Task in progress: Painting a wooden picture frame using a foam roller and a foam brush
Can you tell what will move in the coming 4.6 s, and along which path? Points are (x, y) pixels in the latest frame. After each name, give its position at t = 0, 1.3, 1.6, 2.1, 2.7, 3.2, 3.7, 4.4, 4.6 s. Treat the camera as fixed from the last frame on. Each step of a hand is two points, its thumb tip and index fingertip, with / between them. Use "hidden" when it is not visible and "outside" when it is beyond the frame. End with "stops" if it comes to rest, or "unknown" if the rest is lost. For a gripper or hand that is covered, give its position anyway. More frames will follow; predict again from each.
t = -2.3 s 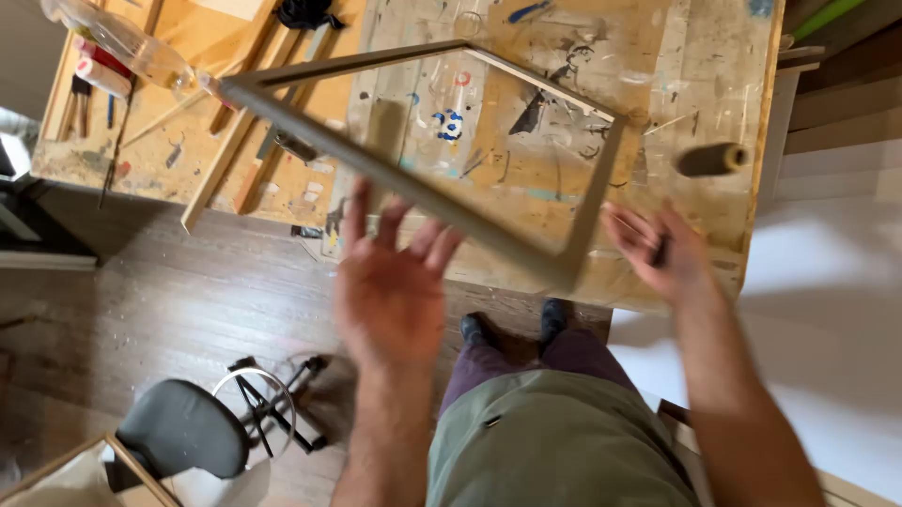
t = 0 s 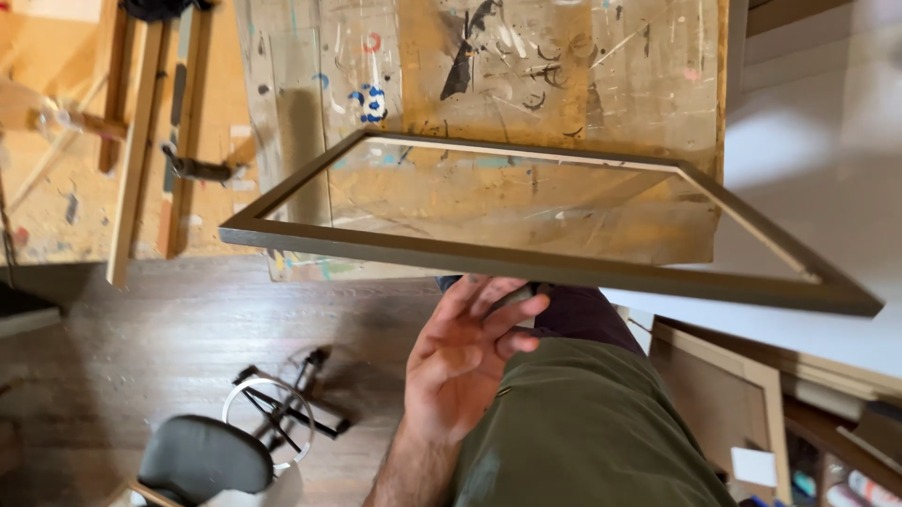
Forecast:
olive-painted wooden picture frame: (543, 265) (468, 306) (459, 297) (454, 289) (461, 286) (459, 276) (457, 284) (463, 292) (461, 293)
small foam paint roller: hidden (511, 161) (535, 159) (564, 151) (459, 147) (397, 147) (537, 158) (648, 178) (553, 165)
left hand: (481, 352)/(477, 282) (504, 400)/(473, 331) (514, 396)/(474, 329) (512, 389)/(469, 325) (522, 383)/(480, 319) (529, 382)/(490, 313) (513, 384)/(470, 317) (505, 388)/(462, 328) (503, 389)/(466, 329)
right hand: (834, 132)/(835, 141) (566, 174)/(582, 194) (579, 173)/(597, 196) (611, 169)/(633, 189) (504, 155)/(534, 177) (452, 161)/(463, 176) (592, 175)/(602, 188) (685, 186)/(693, 201) (585, 172)/(599, 196)

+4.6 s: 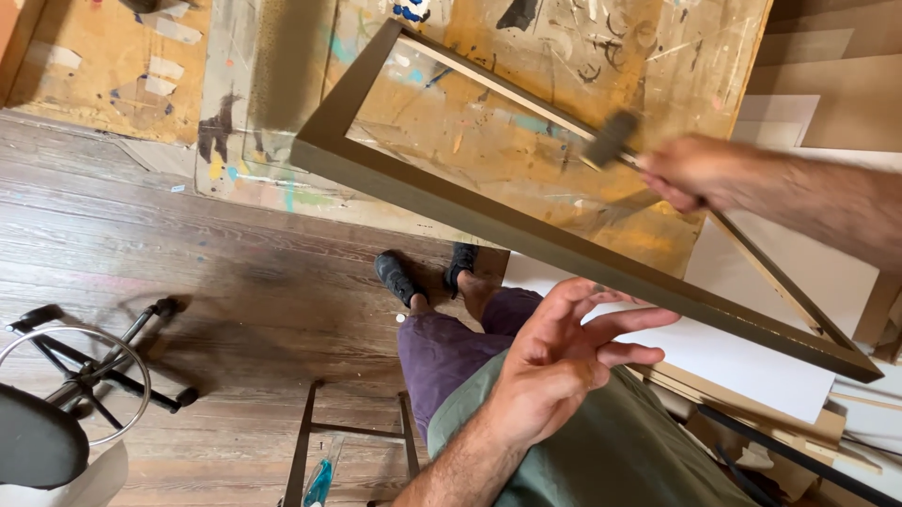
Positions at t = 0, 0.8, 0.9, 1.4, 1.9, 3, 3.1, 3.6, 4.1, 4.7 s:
olive-painted wooden picture frame: (578, 253) (626, 235) (646, 237) (645, 234) (597, 211) (580, 235) (583, 236) (666, 293) (639, 360) (698, 400)
small foam paint roller: (610, 139) (714, 161) (709, 152) (679, 163) (579, 104) (508, 82) (575, 117) (829, 183) (901, 182) outside
left hand: (601, 378)/(605, 299) (630, 351)/(639, 267) (643, 346)/(648, 260) (637, 341)/(634, 257) (636, 350)/(634, 263) (617, 365)/(617, 282) (614, 367)/(618, 287) (640, 388)/(626, 308) (556, 424)/(559, 364) (319, 122)/(426, 114)
right hand: (640, 157)/(654, 184) (794, 176)/(778, 204) (783, 171)/(768, 204) (746, 175)/(762, 192) (628, 130)/(645, 158) (557, 108)/(589, 145) (632, 143)/(658, 165) (810, 222)/(761, 244) (839, 223)/(814, 242) (895, 499)/outside

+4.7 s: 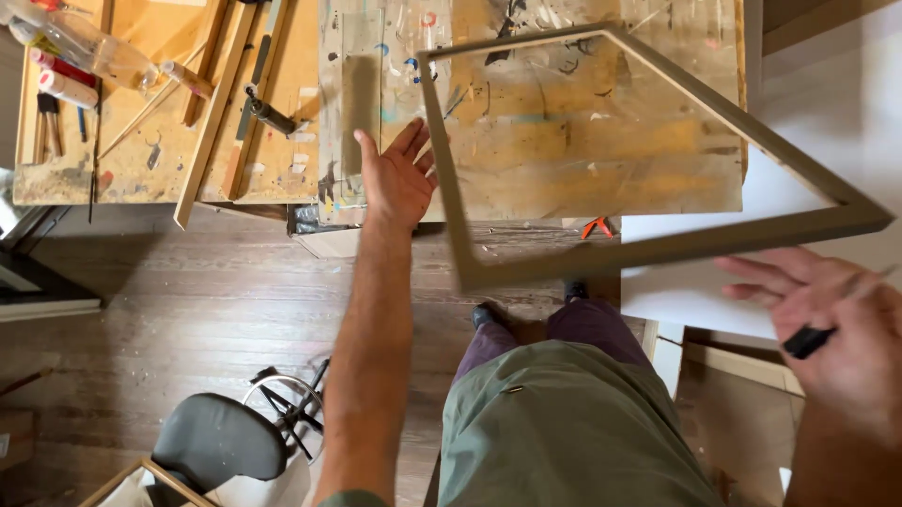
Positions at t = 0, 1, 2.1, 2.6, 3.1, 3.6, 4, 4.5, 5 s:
olive-painted wooden picture frame: (648, 252) (469, 241) (469, 266) (463, 262) (431, 260) (454, 198) (442, 180) (415, 179) (400, 179)
small foam paint roller: (832, 321) outside (552, 70) (649, 0) (586, 57) (517, 66) (485, 67) (490, 78) (496, 84)
left hand: (359, 142)/(427, 128) (504, 319)/(487, 264) (511, 356)/(501, 300) (499, 351)/(483, 294) (342, 282)/(364, 221) (326, 196)/(358, 144) (340, 198)/(364, 141) (337, 210)/(358, 149) (336, 216)/(356, 155)
right hand: (847, 281)/(795, 325) (853, 64)/(842, 90) (602, 83)/(605, 102) (702, 17)/(721, 16) (645, 64)/(651, 66) (560, 86)/(561, 104) (515, 88)/(513, 100) (521, 94)/(518, 105) (526, 101)/(525, 111)

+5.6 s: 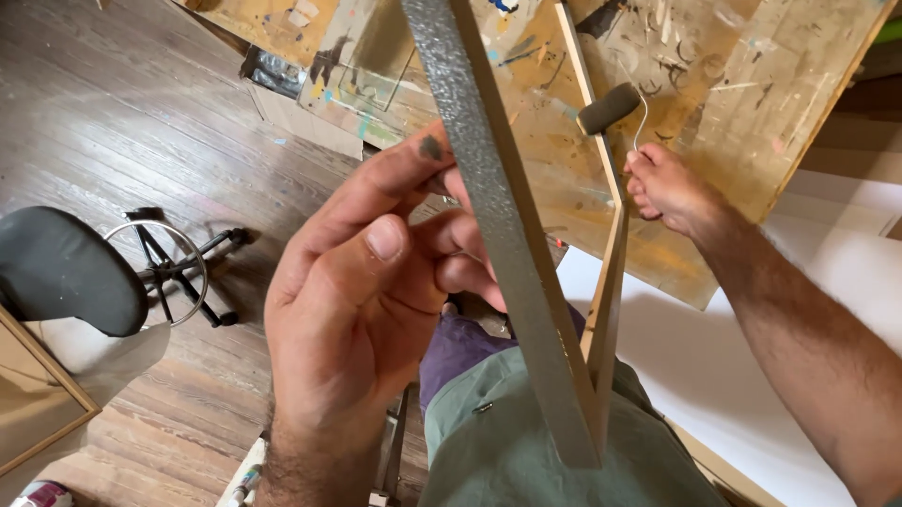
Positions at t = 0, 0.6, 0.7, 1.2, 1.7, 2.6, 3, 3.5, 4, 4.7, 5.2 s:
olive-painted wooden picture frame: (514, 232) (498, 246) (497, 249) (489, 256) (490, 233) (451, 224) (417, 221) (289, 175) (603, 280) (622, 245) (601, 253)
small foam paint roller: (609, 110) (633, 182) (634, 189) (617, 144) (584, 63) (622, 149) (635, 194) (683, 222) (885, 256) (880, 390) hidden
left hand: (394, 229)/(448, 140) (381, 239)/(431, 142) (380, 241)/(430, 143) (373, 246)/(421, 151) (377, 249)/(427, 162) (350, 252)/(402, 169) (324, 266)/(376, 189) (270, 287)/(297, 204) (298, 221)/(349, 210) (575, 282)/(600, 254) (570, 304)/(591, 271)
right hand: (634, 156)/(625, 173) (651, 234)/(646, 247) (651, 241)/(647, 258) (644, 182)/(633, 201) (599, 112)/(591, 118) (637, 192)/(636, 213) (649, 245)/(643, 255) (655, 260)/(619, 250) (810, 300)/(776, 296) (810, 414)/(771, 430) unknown

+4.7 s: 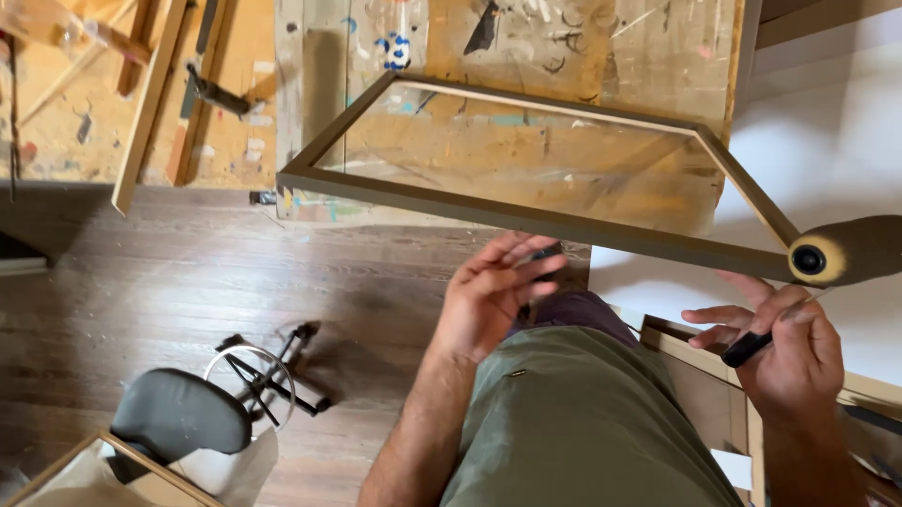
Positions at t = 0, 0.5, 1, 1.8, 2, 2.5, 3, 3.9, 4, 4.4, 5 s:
olive-painted wooden picture frame: (543, 223) (525, 238) (535, 241) (529, 225) (533, 221) (530, 207) (550, 192) (571, 185) stops
small foam paint roller: (846, 253) hidden hidden (541, 108) (471, 95) (517, 91) (524, 76) (477, 58) (505, 59) (503, 58) (668, 122)
left hand: (513, 272)/(520, 241) (522, 292)/(522, 257) (546, 294)/(537, 255) (563, 301)/(543, 245) (562, 296)/(540, 244) (571, 284)/(557, 235) (578, 277)/(568, 221) (583, 260)/(583, 209) (584, 258)/(583, 207) (577, 253)/(574, 206) (562, 241)/(561, 202)

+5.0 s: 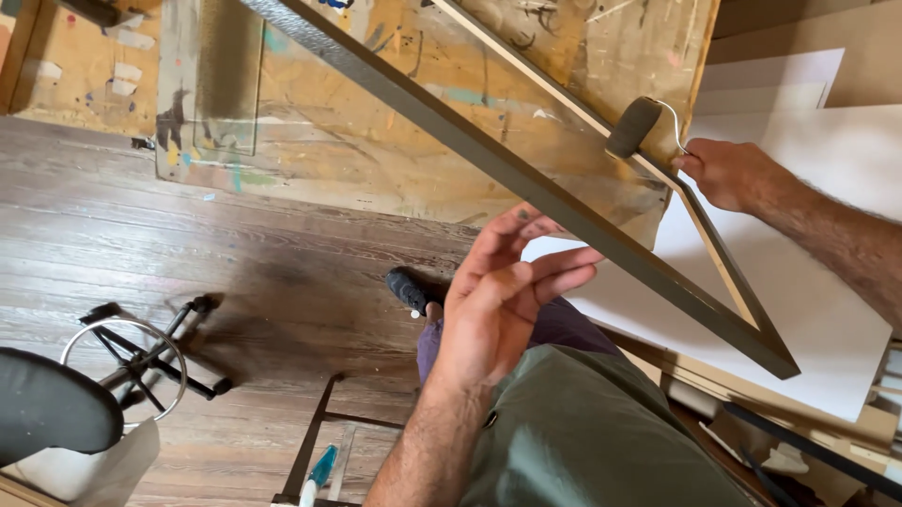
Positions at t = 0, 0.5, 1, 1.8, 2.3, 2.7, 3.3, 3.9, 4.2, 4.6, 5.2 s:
olive-painted wooden picture frame: (543, 194) (545, 190) (540, 198) (535, 209) (526, 221) (508, 220) (531, 326) (495, 310) (462, 318) (420, 336) (397, 347)
small foam paint roller: (633, 127) (674, 157) (682, 162) (462, 37) (648, 126) (773, 186) outside (830, 474) (799, 465) (615, 196) (498, 24)
left hand: (530, 266)/(534, 216) (530, 267)/(535, 218) (529, 276)/(534, 228) (535, 293)/(537, 237) (525, 300)/(523, 249) (521, 314)/(476, 229) (370, 278)/(419, 246) (395, 126)/(419, 116) (473, 403)/(477, 384) (435, 456)/(425, 383) (448, 498)/(427, 398)
right hand: (679, 152)/(707, 177) (721, 190)/(746, 213) (727, 183)/(745, 209) (496, 64)/(520, 58) (742, 41)/(764, 80) (747, 224)/(731, 255) (901, 280)/(848, 317) outside outside (868, 270)/(856, 296) (544, 23)/(546, 53)

